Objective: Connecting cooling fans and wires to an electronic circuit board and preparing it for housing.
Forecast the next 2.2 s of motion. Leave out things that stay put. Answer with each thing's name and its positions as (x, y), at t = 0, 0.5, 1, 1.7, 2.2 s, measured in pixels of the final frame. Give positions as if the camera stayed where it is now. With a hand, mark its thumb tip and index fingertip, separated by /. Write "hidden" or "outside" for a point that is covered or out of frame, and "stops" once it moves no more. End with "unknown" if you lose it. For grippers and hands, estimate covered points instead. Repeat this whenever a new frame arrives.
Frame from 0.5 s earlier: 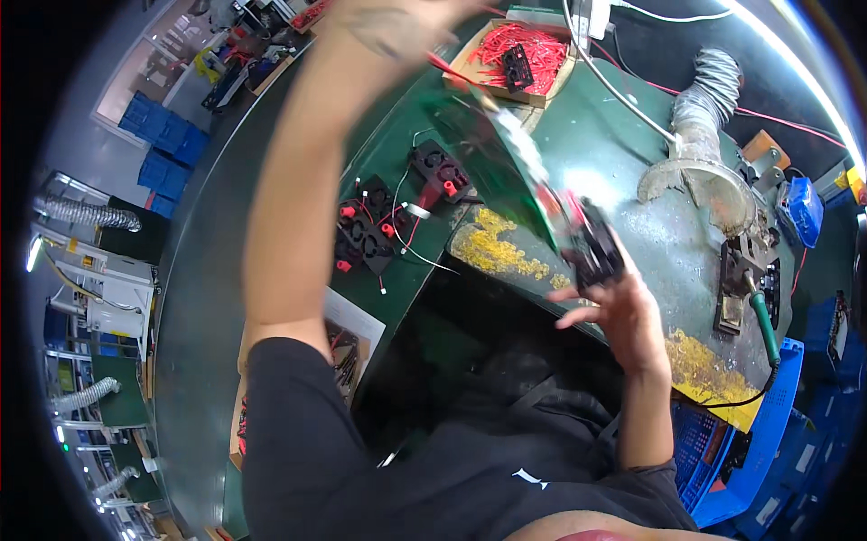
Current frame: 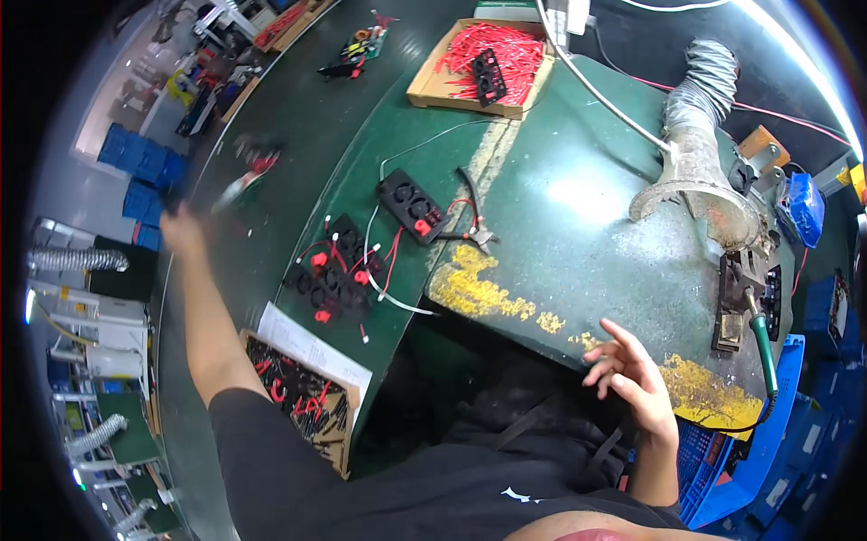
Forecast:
green circuit board with wired black fan panel: (244, 179) (245, 266) stops
green circuit board with wired black fan panel: (358, 50) (358, 50) (380, 46) (327, 60) (542, 282)
left hand: (204, 199)/(192, 207) (230, 215)/(219, 221) (330, 83)/(330, 94) (259, 9)/(250, 34) (558, 83)/(541, 54)
right hand: (609, 376)/(607, 321) (613, 345)/(598, 311) (650, 329)/(631, 308) (657, 387)/(641, 352) (691, 365)/(625, 330)

